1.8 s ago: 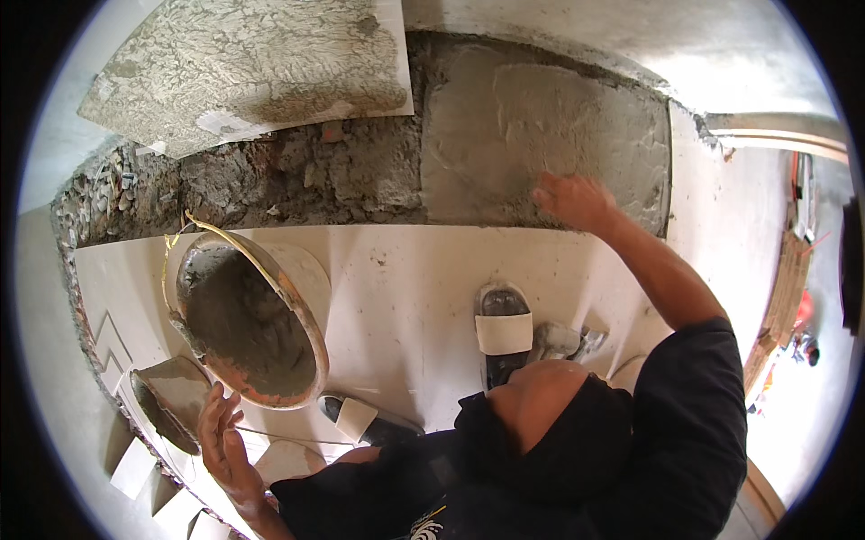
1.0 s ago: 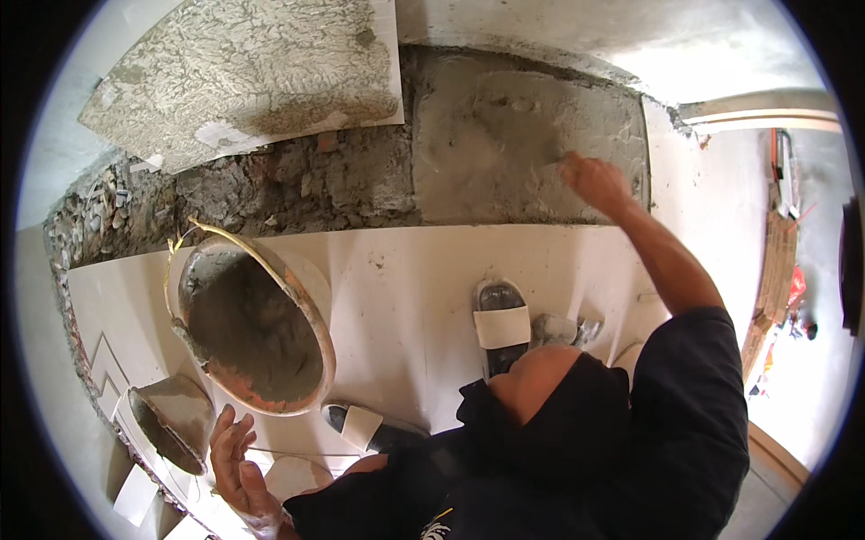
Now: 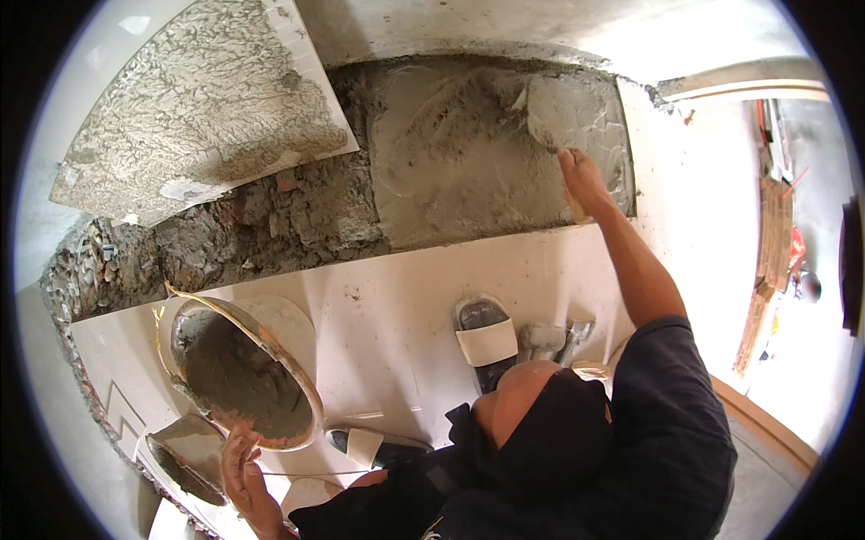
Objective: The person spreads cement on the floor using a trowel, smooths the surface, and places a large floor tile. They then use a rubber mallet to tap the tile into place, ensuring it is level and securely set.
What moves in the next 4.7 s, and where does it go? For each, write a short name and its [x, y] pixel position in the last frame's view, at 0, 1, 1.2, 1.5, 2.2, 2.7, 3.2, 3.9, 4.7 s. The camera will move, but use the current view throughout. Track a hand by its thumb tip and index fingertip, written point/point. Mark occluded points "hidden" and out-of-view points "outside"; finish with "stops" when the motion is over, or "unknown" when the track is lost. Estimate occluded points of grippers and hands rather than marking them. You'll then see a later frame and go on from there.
metal trowel with wooden handle: [550, 128] [483, 173] [540, 141] [478, 170] [461, 156] [549, 120] [492, 139] [613, 133] [486, 197]
left hand: [245, 462]/[240, 434] [246, 428]/[242, 405] [249, 433]/[245, 410] [249, 431]/[246, 409] [256, 452]/[252, 428] [256, 452]/[255, 430] [256, 423]/[256, 409] [245, 411]/[246, 401] [256, 440]/[254, 421]
right hand: [561, 149]/[567, 151] [516, 199]/[528, 190] [551, 170]/[558, 171] [498, 205]/[510, 195] [470, 189]/[477, 174] [564, 148]/[570, 140] [509, 179]/[508, 160] [616, 150]/[612, 155] [499, 230]/[504, 224]

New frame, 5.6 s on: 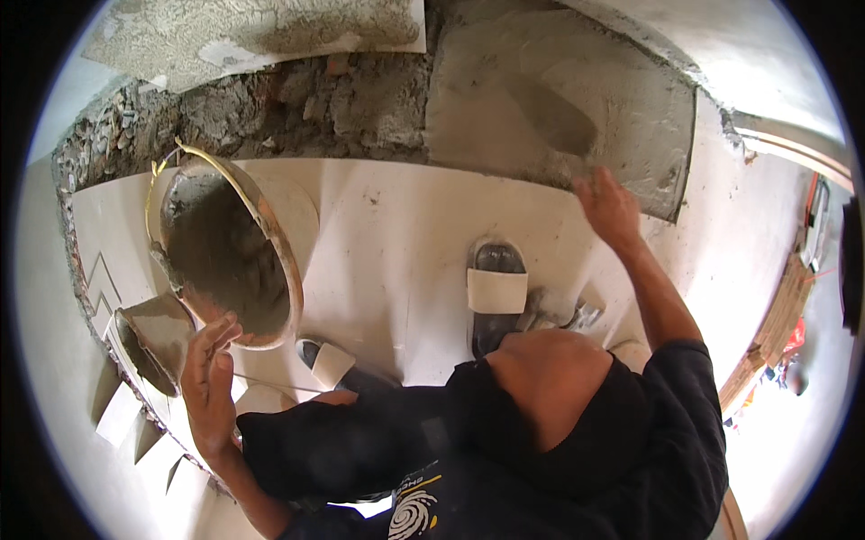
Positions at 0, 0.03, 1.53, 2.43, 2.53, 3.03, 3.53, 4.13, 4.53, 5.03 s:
metal trowel with wooden handle: [564, 130] [552, 131] [676, 172] [697, 227] [699, 228] [721, 200] [721, 130] [701, 196] [690, 236] [708, 224]
left hand: [220, 348]/[224, 320] [220, 351]/[224, 323] [198, 305]/[208, 280] [206, 286]/[216, 260] [204, 287]/[215, 262] [207, 283]/[216, 258] [212, 288]/[218, 269] [210, 295]/[225, 273] [183, 328]/[205, 294] [185, 321]/[212, 286]
right hand: [581, 181]/[595, 176] [566, 185]/[581, 178] [689, 221]/[698, 223] [717, 258]/[721, 258] [721, 259]/[725, 259] [733, 243]/[741, 246] [720, 154]/[722, 172] [695, 225]/[698, 232] [682, 265]/[682, 277] [709, 244]/[714, 262]

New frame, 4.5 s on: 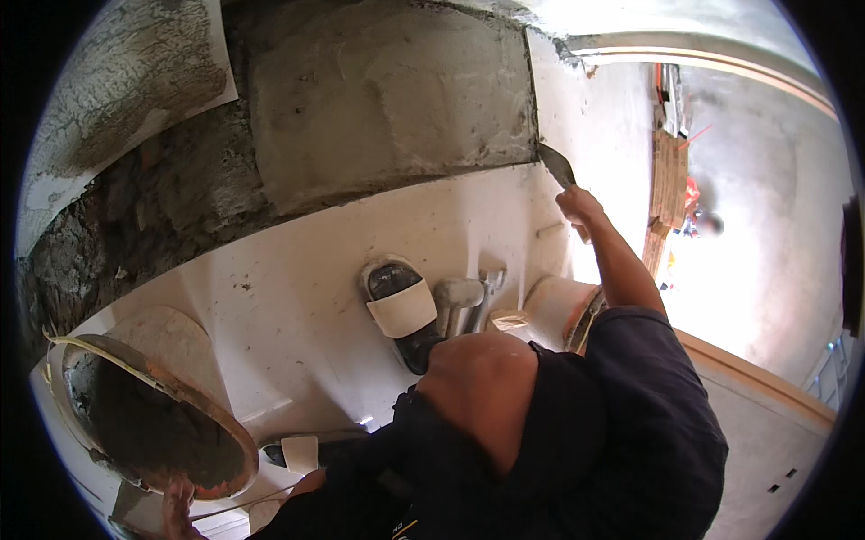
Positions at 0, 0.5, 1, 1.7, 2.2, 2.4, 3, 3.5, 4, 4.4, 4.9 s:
metal trowel with wooden handle: [560, 169] [575, 152] [563, 168] [582, 129] [419, 99] [375, 120] [159, 424] [197, 471] [559, 186] [563, 182] [536, 189]
left hand: outside/[172, 491] [186, 537]/[172, 483] [178, 529]/[174, 475] [171, 508]/[152, 467] outside outside [194, 509]/[187, 480] [178, 531]/[168, 507] unknown
right hand: [563, 198]/[566, 207] [583, 170]/[594, 183] [573, 189]/[579, 192] [565, 176]/[571, 177] [462, 144]/[465, 125] [437, 137]/[428, 115] [184, 411]/[182, 406] [228, 460]/[213, 420] [571, 247]/[575, 231] [568, 219]/[573, 209] [540, 223]/[535, 226]

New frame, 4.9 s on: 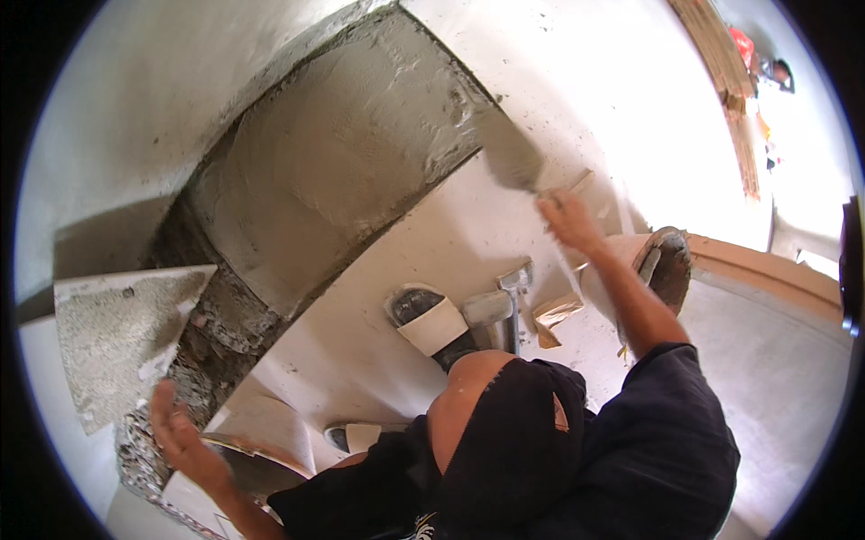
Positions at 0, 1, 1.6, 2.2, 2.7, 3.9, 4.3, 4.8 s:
metal trowel with wooden handle: [518, 162] [462, 144] [469, 137] [475, 137] [445, 170] [666, 349] stops
left hand: [175, 410]/[162, 383] [405, 218]/[395, 201] [408, 198]/[392, 183] [416, 195]/[400, 185] [348, 312]/[327, 279] outside unknown
right hand: [536, 201]/[540, 202] [417, 174]/[414, 188] [425, 159]/[417, 176] [431, 156]/[424, 175] [427, 225]/[425, 235] [635, 383]/[643, 373] [578, 508]/[580, 508] [657, 396]/[644, 402]

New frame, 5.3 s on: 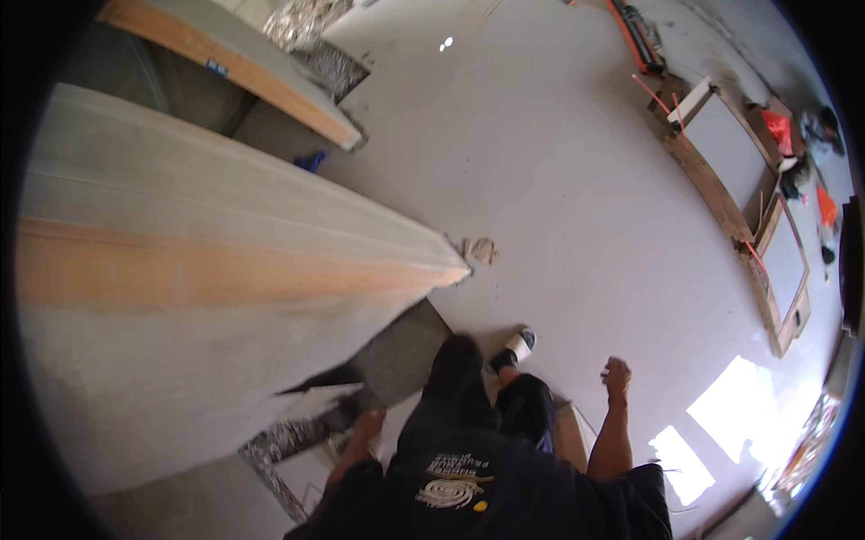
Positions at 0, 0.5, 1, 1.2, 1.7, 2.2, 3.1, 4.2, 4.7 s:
blue cloth: [309, 162] [309, 162] [309, 162] [309, 162] [309, 162] [309, 162] [311, 164] [345, 128] [399, 132]
left hand: [386, 411]/[382, 415] [462, 304]/[455, 307] [506, 276]/[501, 287] [510, 328]/[514, 346] [412, 183]/[416, 190] [536, 173]/[543, 181] [421, 129]/[429, 121] [536, 70]/[539, 75] [569, 83]/[569, 77]
right hand: [612, 360]/[608, 362] [670, 397]/[667, 406] [726, 229]/[724, 236] [704, 122]/[703, 126] [569, 52]/[577, 52] [345, 83]/[351, 82] [326, 159]/[327, 155] [314, 124]/[316, 129] [366, 119]/[369, 124]

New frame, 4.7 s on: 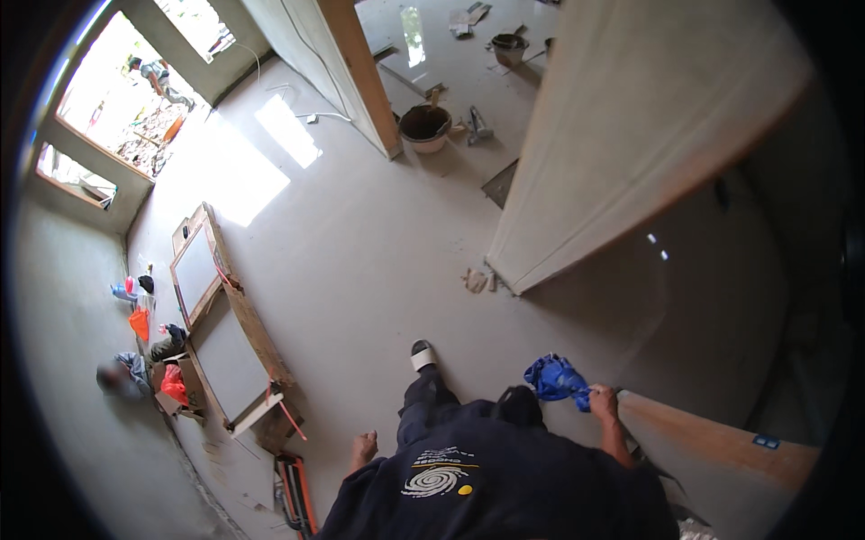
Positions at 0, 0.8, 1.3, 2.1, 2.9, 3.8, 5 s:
blue cloth: [557, 381] [484, 273] [477, 213] [525, 131] [538, 15] [504, 92] [484, 153]
left hand: [371, 428]/[370, 437] [287, 261]/[288, 273] [336, 142]/[333, 149] [419, 65]/[411, 70] [558, 16]/[560, 20] [475, 79]/[464, 92] [472, 144]/[467, 153]
right hand: [593, 392]/[590, 389] [510, 339]/[518, 344] [464, 277]/[462, 284] [496, 197]/[492, 197] [508, 48]/[503, 51] [475, 86]/[470, 92] [476, 191]/[475, 196]

